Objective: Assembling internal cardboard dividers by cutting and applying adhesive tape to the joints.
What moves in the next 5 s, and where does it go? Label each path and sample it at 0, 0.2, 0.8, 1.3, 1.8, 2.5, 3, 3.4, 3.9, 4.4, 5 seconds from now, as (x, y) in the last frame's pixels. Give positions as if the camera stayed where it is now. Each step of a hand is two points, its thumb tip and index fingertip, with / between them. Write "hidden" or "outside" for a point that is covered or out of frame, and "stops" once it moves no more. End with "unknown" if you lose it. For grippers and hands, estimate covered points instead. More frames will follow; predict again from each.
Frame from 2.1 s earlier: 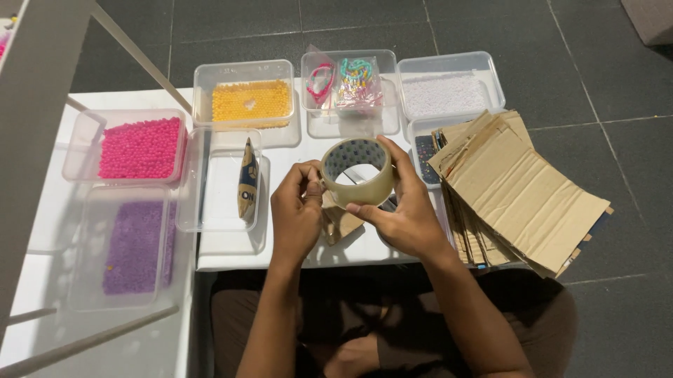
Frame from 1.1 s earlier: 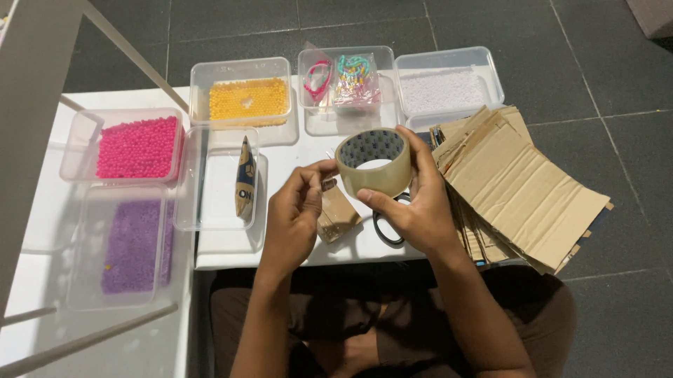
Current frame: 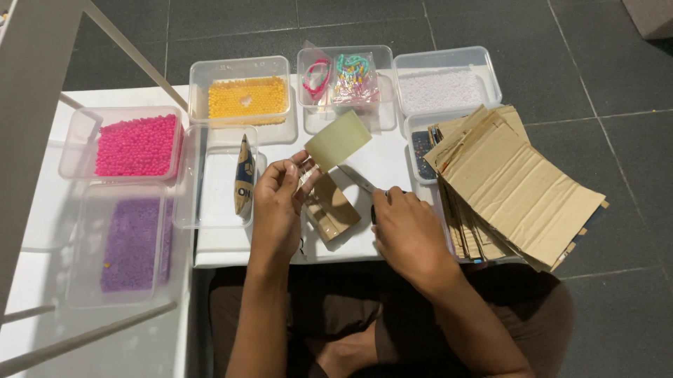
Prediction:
roll of clear tape: (338, 141) (336, 140) (340, 143) (333, 121) (340, 123) (368, 137) (375, 147) (377, 148) (377, 150) (376, 150) (374, 155)
black-handled scissors: (370, 189) (371, 191) (371, 205) (373, 243) (361, 237) (364, 230) (359, 216) stops
left hand: (291, 164)/(299, 169) (290, 162)/(298, 167) (291, 161)/(299, 166) (277, 141)/(286, 144) (279, 143)/(290, 141) (308, 149)/(316, 154) (318, 155)/(328, 158) (319, 157)/(331, 160) stops
right hand: (380, 229)/(380, 195) (391, 224)/(381, 198) (376, 227)/(376, 181) (354, 274)/(356, 219) (358, 281)/(353, 239) (362, 264)/(350, 232) (356, 248)/(350, 227) (354, 247)/(350, 227) (354, 245)/(351, 226) (355, 242)/(353, 225) (352, 235)/(353, 225)

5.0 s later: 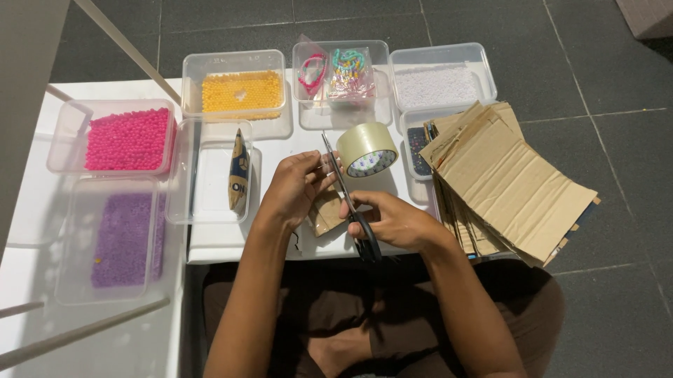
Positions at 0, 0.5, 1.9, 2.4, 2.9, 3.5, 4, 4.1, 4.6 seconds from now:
left hand: (315, 154)/(326, 158) (314, 155)/(325, 157) (311, 159)/(317, 165) (316, 159)/(321, 163) (316, 166)/(324, 171) (299, 189)/(300, 199) (303, 191)/(314, 201) (302, 192)/(318, 202) (306, 196)/(326, 206)
right hand: (344, 229)/(345, 220) (342, 229)/(344, 220) (341, 232)/(363, 214) (343, 231)/(364, 212) (363, 226)/(375, 204) (363, 225)/(374, 201) (340, 206)/(342, 193) (338, 207)/(342, 192) (336, 209)/(338, 205)

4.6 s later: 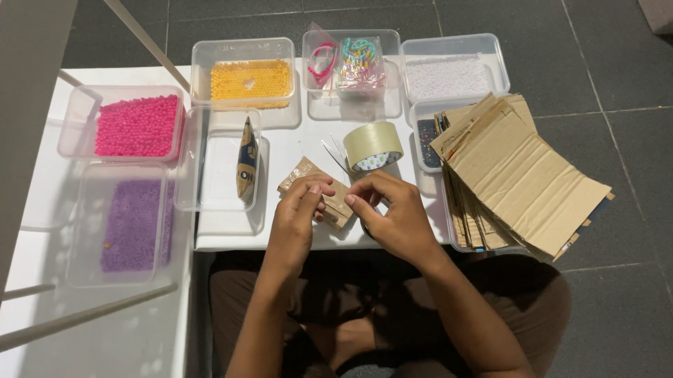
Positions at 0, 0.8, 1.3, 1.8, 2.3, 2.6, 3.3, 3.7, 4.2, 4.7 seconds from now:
small folded cardboard piece: (324, 195) (328, 194) (329, 192) (318, 189) (344, 201) (343, 198) (331, 185) (330, 184) (331, 183) (336, 186)
left hand: (316, 187)/(336, 197) (306, 196)/(310, 172) (332, 203)/(299, 163) (318, 206)/(271, 153) (333, 209)/(329, 190) (326, 207)/(323, 194) (314, 190)/(314, 183) (315, 190)/(317, 179) (314, 191)/(319, 177) (318, 194)/(324, 180)
right hand: (346, 200)/(348, 197) (366, 189)/(368, 188) (364, 189)/(370, 162) (362, 190)/(389, 139) (364, 200)/(416, 138) (360, 202)/(409, 142) (362, 196)/(364, 175) (339, 217)/(325, 200) (332, 208)/(326, 198) (325, 205)/(329, 200)

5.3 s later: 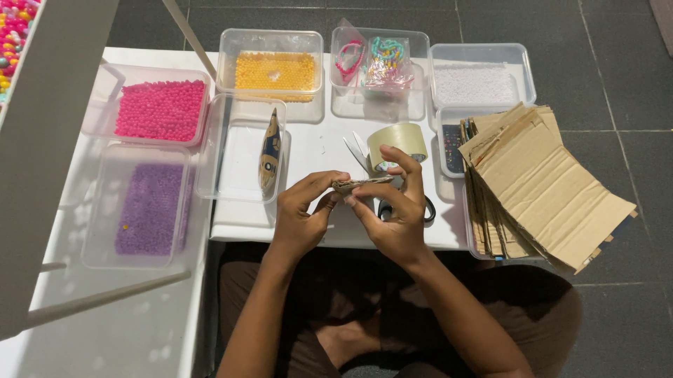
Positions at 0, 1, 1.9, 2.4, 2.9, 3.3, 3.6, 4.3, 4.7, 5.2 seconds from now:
small folded cardboard piece: (362, 184) (363, 184) (363, 192) (354, 197) (351, 202) (351, 204) (352, 204) (366, 202) (365, 199) (348, 194)
left hand: (342, 191)/(349, 176) (344, 193)/(351, 178) (356, 196)/(356, 186) (359, 203)/(360, 196) (357, 207)/(356, 197) (359, 214)/(356, 190) (358, 211)/(364, 197) (357, 205)/(361, 196) (354, 200)/(362, 190) (333, 168)/(333, 170)
right hand: (346, 195)/(357, 194) (347, 194)/(357, 196) (352, 193)/(368, 187) (358, 193)/(359, 196) (355, 194)/(361, 199) (355, 198)/(364, 204) (357, 198)/(379, 168) (428, 162)/(419, 143) (400, 170)/(403, 125) (397, 163)/(421, 123)

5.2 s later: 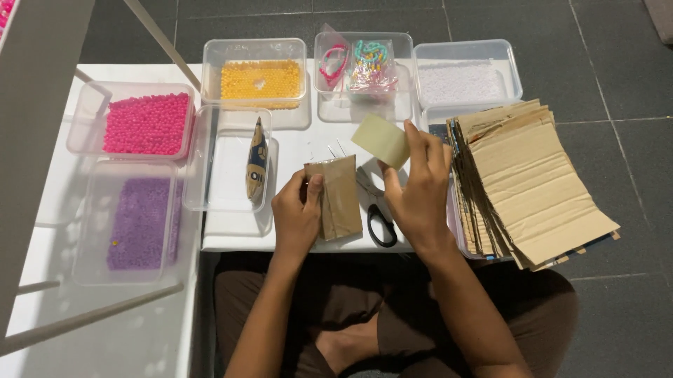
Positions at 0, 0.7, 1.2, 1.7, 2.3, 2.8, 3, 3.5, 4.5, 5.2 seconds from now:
roll of clear tape: (381, 141) (375, 148) (371, 151) (370, 152) (367, 159) (365, 160) (362, 160) (345, 132) (330, 115) (352, 118)
black-handled scissors: (373, 195) (373, 195) (373, 195) (373, 195) (373, 195) (373, 195) (373, 195) (374, 196) (380, 194) (359, 213)
left hand: (319, 173)/(321, 174) (333, 148)/(330, 140) (338, 150)/(335, 153) (337, 153)/(334, 157) (332, 165)/(331, 170) (333, 161)/(331, 165) (330, 160)/(330, 163) (306, 146)/(309, 149) (286, 137)/(287, 140) (302, 137)/(303, 141)
right hand: (384, 165)/(404, 124) (385, 170)/(391, 131) (386, 175)/(382, 135) (387, 177)/(382, 135) (376, 180)/(370, 142) (380, 181)/(378, 135) (378, 183)/(397, 135) (387, 221)/(385, 199) (368, 226)/(372, 173) (359, 247)/(352, 228)

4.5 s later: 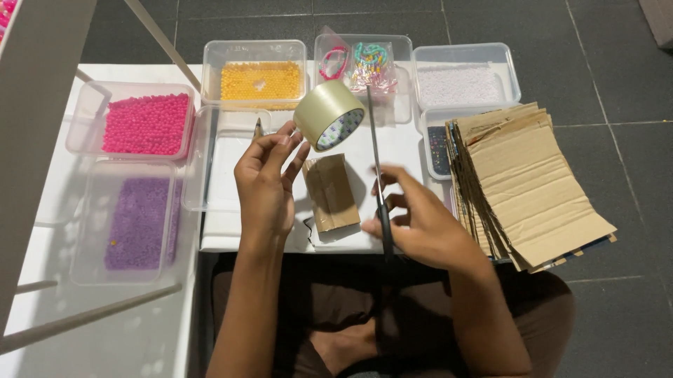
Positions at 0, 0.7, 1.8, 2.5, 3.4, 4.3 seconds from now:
roll of clear tape: (329, 116) (351, 119) (388, 142) (382, 150) (389, 148) (389, 148)
black-handled scissors: (380, 194) (359, 213) (372, 194) (371, 200) (373, 198) (375, 194)
left hand: (286, 137)/(287, 140) (301, 137)/(302, 141) (343, 147)/(343, 151) (328, 148)/(326, 153) (346, 150)/(341, 157) (327, 184)/(327, 185)
right hand: (367, 226)/(371, 173) (358, 246)/(351, 228) (365, 205)/(364, 208) (355, 218)/(366, 210) (351, 221)/(374, 210) (385, 228)/(390, 202)

